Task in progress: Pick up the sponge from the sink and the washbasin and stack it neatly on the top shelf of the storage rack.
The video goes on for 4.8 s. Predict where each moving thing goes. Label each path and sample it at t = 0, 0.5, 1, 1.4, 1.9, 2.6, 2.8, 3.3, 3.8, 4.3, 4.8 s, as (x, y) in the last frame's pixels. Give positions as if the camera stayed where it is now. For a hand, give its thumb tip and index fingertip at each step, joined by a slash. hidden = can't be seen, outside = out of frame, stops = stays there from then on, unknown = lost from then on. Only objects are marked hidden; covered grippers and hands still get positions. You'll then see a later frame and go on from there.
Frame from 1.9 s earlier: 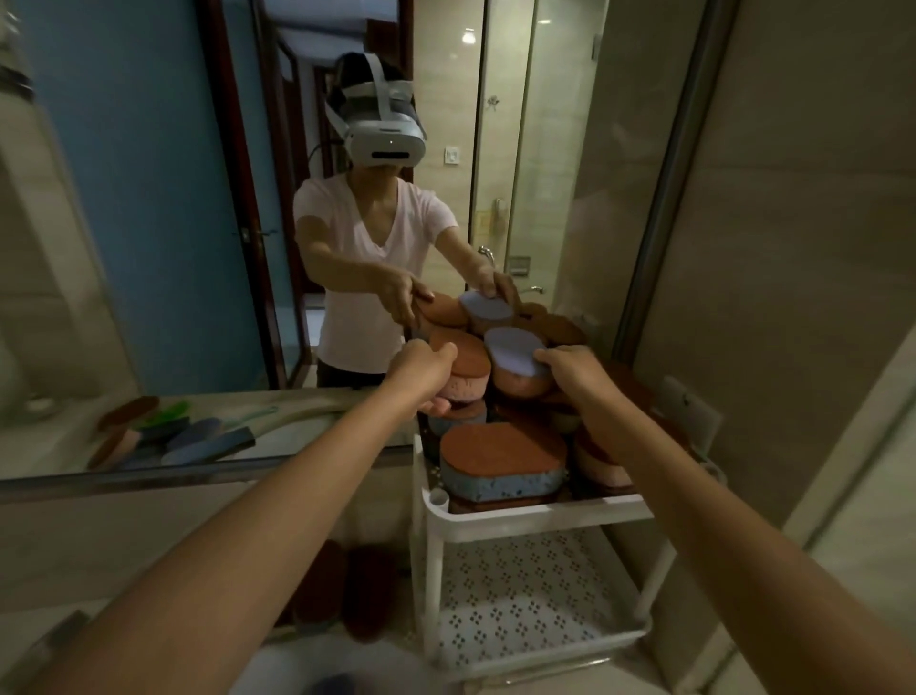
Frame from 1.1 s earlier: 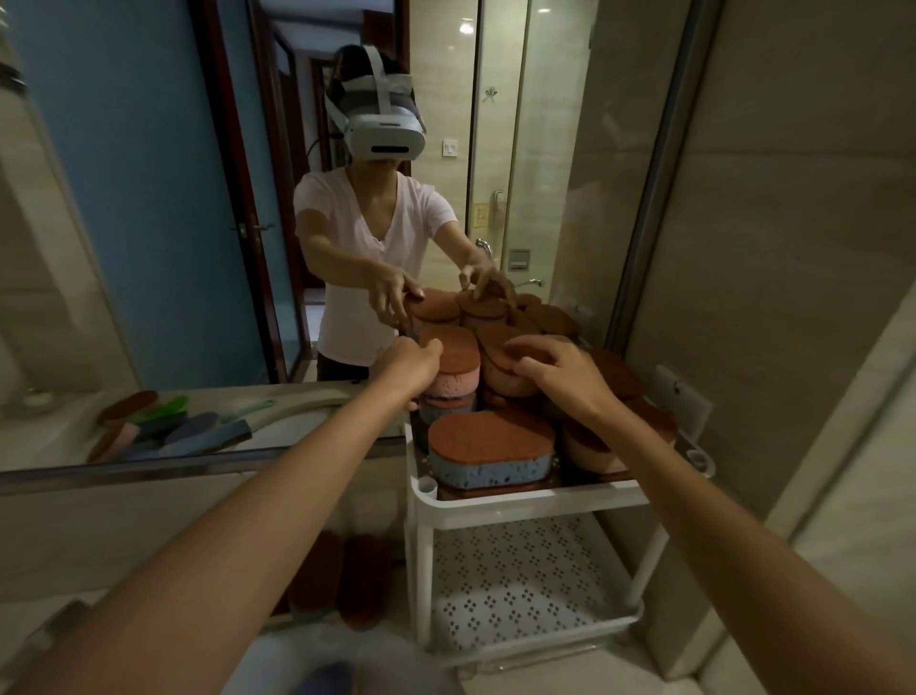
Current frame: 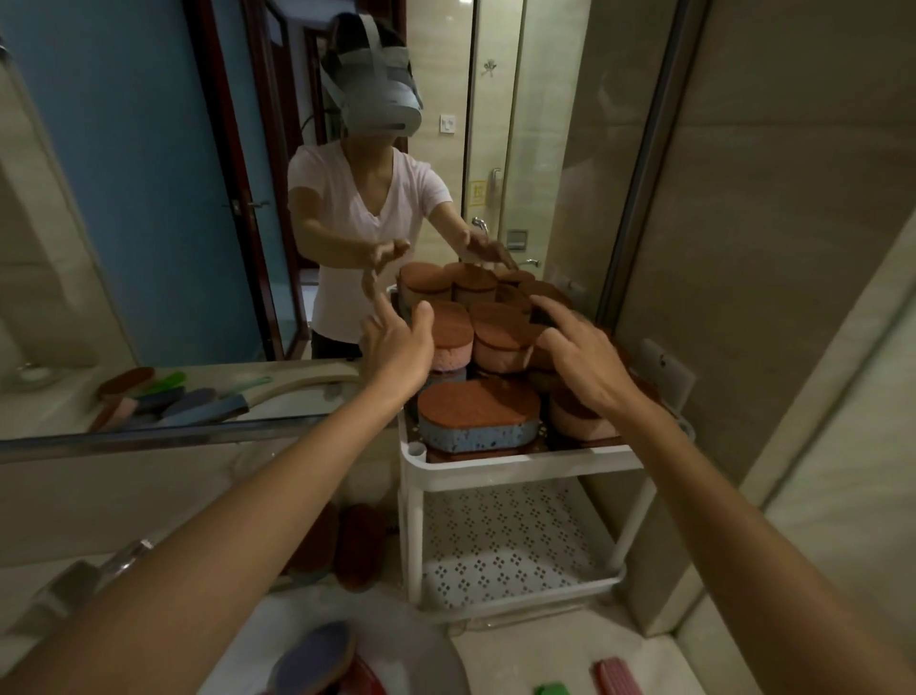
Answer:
blue sponge with brown top: hidden hidden hidden outside outside outside outside (173, 439) (451, 284) (465, 293) (466, 295)
pink sponge with brown top and purple base: hidden hidden hidden outside outside outside outside (187, 434) (556, 276) (542, 312) (543, 323)
left hand: (422, 300)/(379, 291) (499, 400)/(430, 366) (470, 369)/(421, 367) (206, 562)/(219, 569) outside outside outside (148, 407)/(179, 391) (437, 242)/(437, 260) (454, 266)/(455, 275) (457, 263)/(458, 275)
right hand: (539, 328)/(528, 293) (589, 393)/(605, 364) (567, 390)/(592, 360) (251, 618)/(255, 597) outside outside outside (181, 480)/(231, 445) (539, 278)/(569, 266) (530, 309)/(541, 293) (532, 315)/(528, 303)

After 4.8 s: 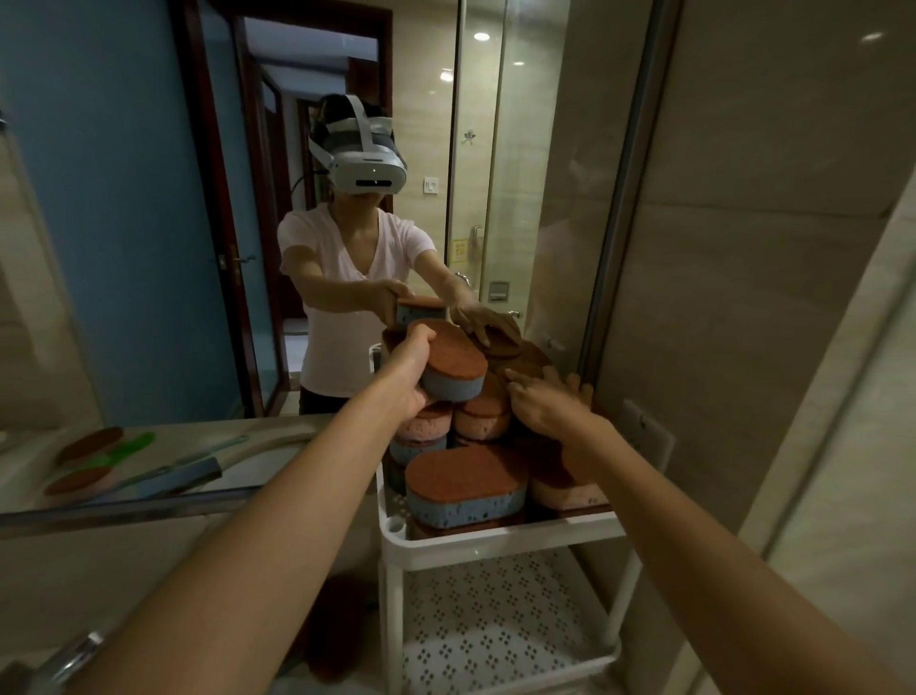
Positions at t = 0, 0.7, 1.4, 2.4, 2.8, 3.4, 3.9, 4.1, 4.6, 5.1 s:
blue sponge with brown top: (448, 360) (577, 361) (572, 377) hidden hidden hidden hidden hidden hidden (581, 379)
pink sponge with brown top: outside outside outside outside outside outside outside outside (442, 446) (489, 438)
pink sponge with brown top: outside outside outside outside outside outside outside (139, 553) (575, 422) (572, 425)
left hand: (439, 331)/(440, 340) (535, 352)/(531, 349) (532, 389)/(523, 370) outside outside outside outside outside (452, 496)/(435, 394) (532, 459)/(493, 394)
right hand: (513, 380)/(509, 366) (583, 373)/(589, 337) (561, 400)/(556, 367) outside outside outside outside (93, 649)/(158, 523) (564, 466)/(593, 397) (603, 450)/(569, 396)

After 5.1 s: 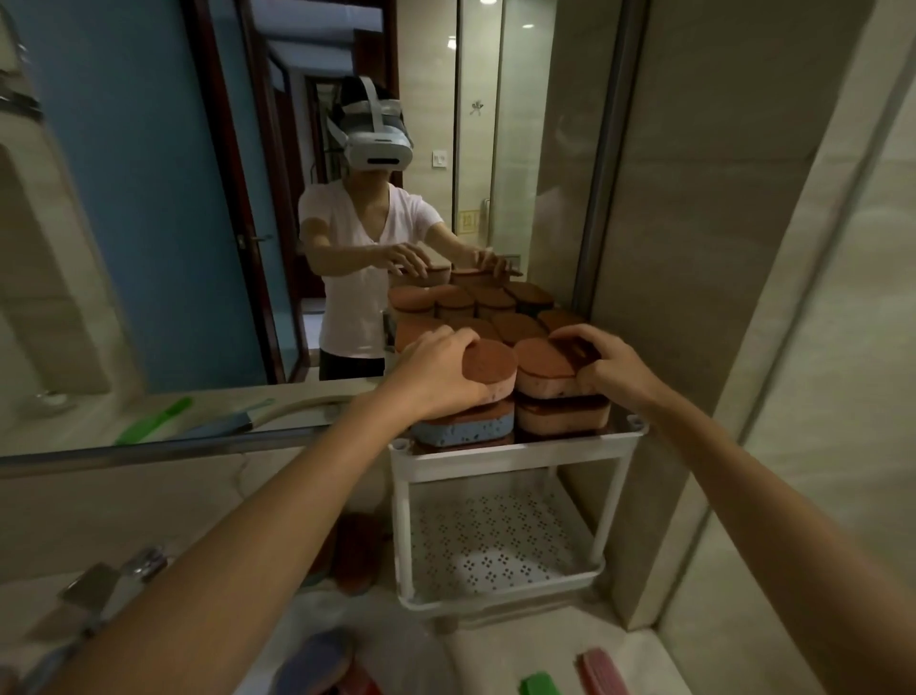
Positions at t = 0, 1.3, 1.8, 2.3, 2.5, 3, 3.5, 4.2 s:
pink sponge with brown top: (477, 370) (469, 381) (462, 383) stops
yellow sponge with brown top: (196, 584) (196, 584) (196, 584) (196, 584) (196, 584) (196, 584) (196, 584) (218, 536)
left hand: (511, 383)/(481, 334) (488, 394)/(431, 319) (474, 431)/(419, 347) (301, 448)/(290, 428) (163, 601)/(168, 603) outside outside outside/(3, 604)
right hand: (578, 381)/(550, 337) (586, 389)/(595, 330) (572, 400)/(589, 349) (355, 490)/(356, 446) (202, 628)/(210, 601) outside (195, 618)/(187, 630) (209, 568)/(237, 555)

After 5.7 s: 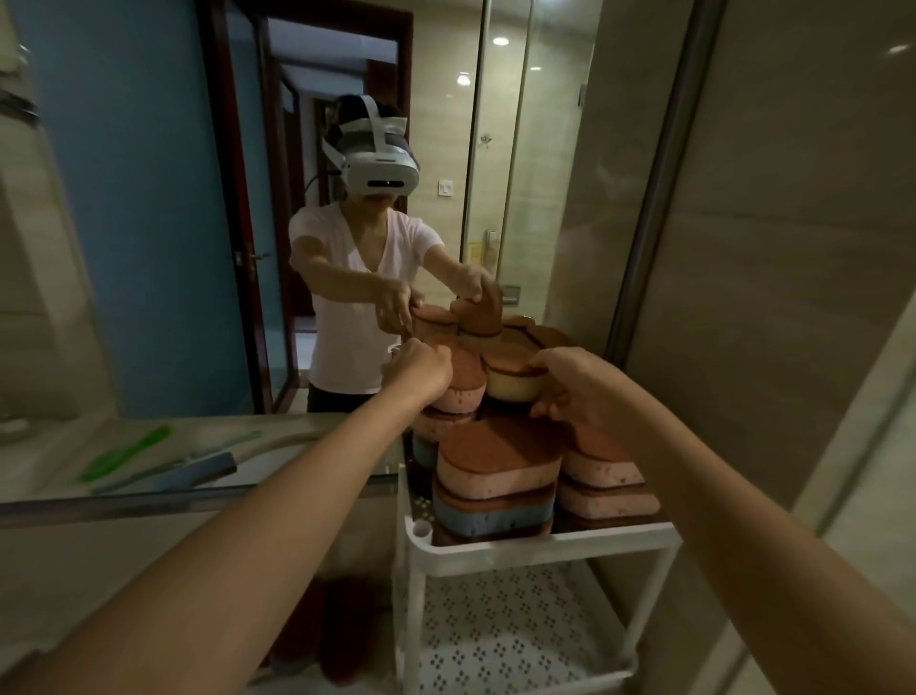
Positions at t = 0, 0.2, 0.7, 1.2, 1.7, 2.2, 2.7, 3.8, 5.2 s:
yellow sponge with brown top: (515, 371) (510, 375) (505, 376) (506, 377) (508, 383) stops
yellow sponge with brown top and dark base: (255, 646) (255, 646) (255, 646) (255, 646) (255, 646) (255, 646) (262, 643) (268, 415) (483, 329)
dark gray sponge with brown top: (298, 618) (298, 618) (298, 618) (298, 618) (298, 618) (298, 618) (296, 603) (352, 422) (554, 361)
left hand: (434, 345)/(413, 347) (454, 343)/(426, 353) (451, 355)/(417, 349) (452, 349)/(423, 346) (391, 337)/(384, 324) (213, 670)/(236, 663) (235, 668)/(245, 615) (282, 407)/(250, 396) (479, 312)/(483, 316)
right hand: (530, 363)/(535, 379) (520, 365)/(531, 383) (497, 358)/(506, 337) (502, 349)/(501, 327) (465, 366)/(460, 322) (281, 664)/(295, 618) (264, 635)/(315, 585) (336, 465)/(367, 443) (538, 348)/(531, 381)

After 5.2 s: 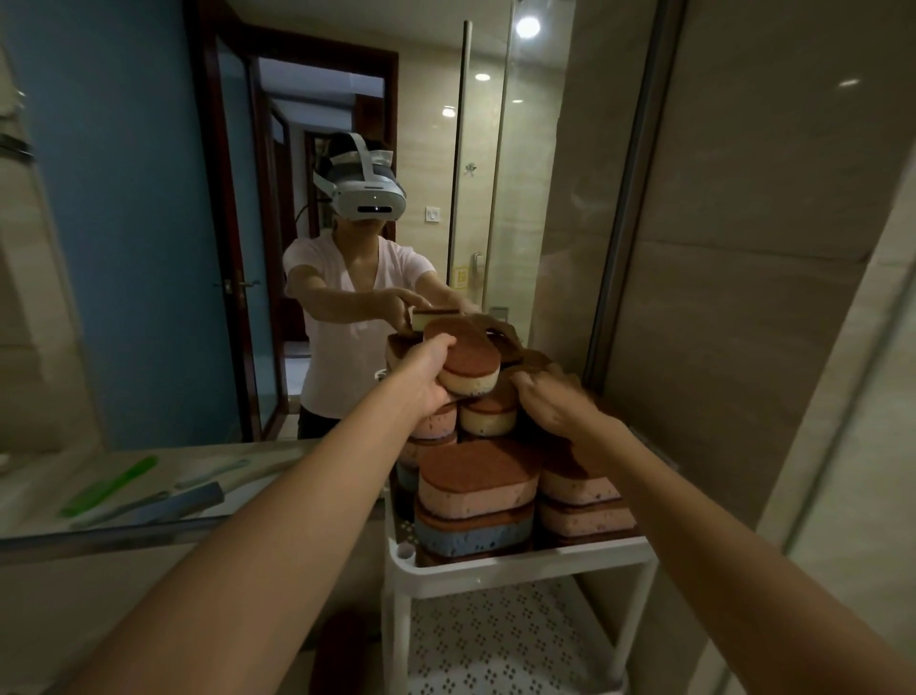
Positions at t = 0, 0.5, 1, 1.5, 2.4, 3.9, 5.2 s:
yellow sponge with brown top and dark base: (464, 355) (543, 333) (572, 376) (578, 384) (588, 387) stops
pink sponge with brown top and purple base: outside outside outside outside outside outside (222, 545)
blue-gray sponge with brown top: (335, 654) (335, 654) (335, 654) (335, 654) (335, 654) (335, 654) (289, 528)
left hand: (459, 340)/(464, 343) (530, 319)/(543, 333) (530, 385)/(516, 368) (528, 386)/(513, 369) (219, 610)/(241, 618) outside (163, 532)/(175, 513)
right hand: (517, 373)/(511, 404) (548, 348)/(563, 323) (574, 376)/(574, 362) (560, 388)/(555, 374) (272, 688)/(266, 671) outside (260, 603)/(295, 562)

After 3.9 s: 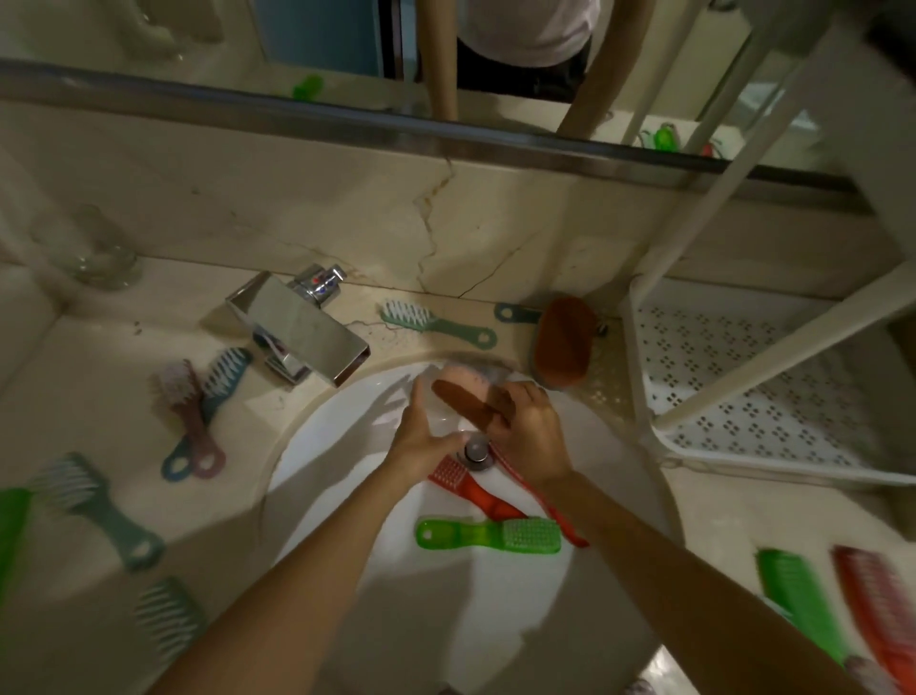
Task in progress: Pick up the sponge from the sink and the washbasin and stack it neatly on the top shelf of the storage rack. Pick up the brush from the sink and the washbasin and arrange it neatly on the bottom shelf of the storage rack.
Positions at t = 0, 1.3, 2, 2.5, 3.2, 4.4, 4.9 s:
pink sponge with brown top and purple base: (468, 397) (642, 58) outside outside outside outside outside
blue-gray sponge with brown top: (564, 341) outside outside outside outside outside outside
left hand: (472, 433)/(427, 371) outside unknown
right hand: (497, 421)/(496, 396) (823, 199)/outside unknown

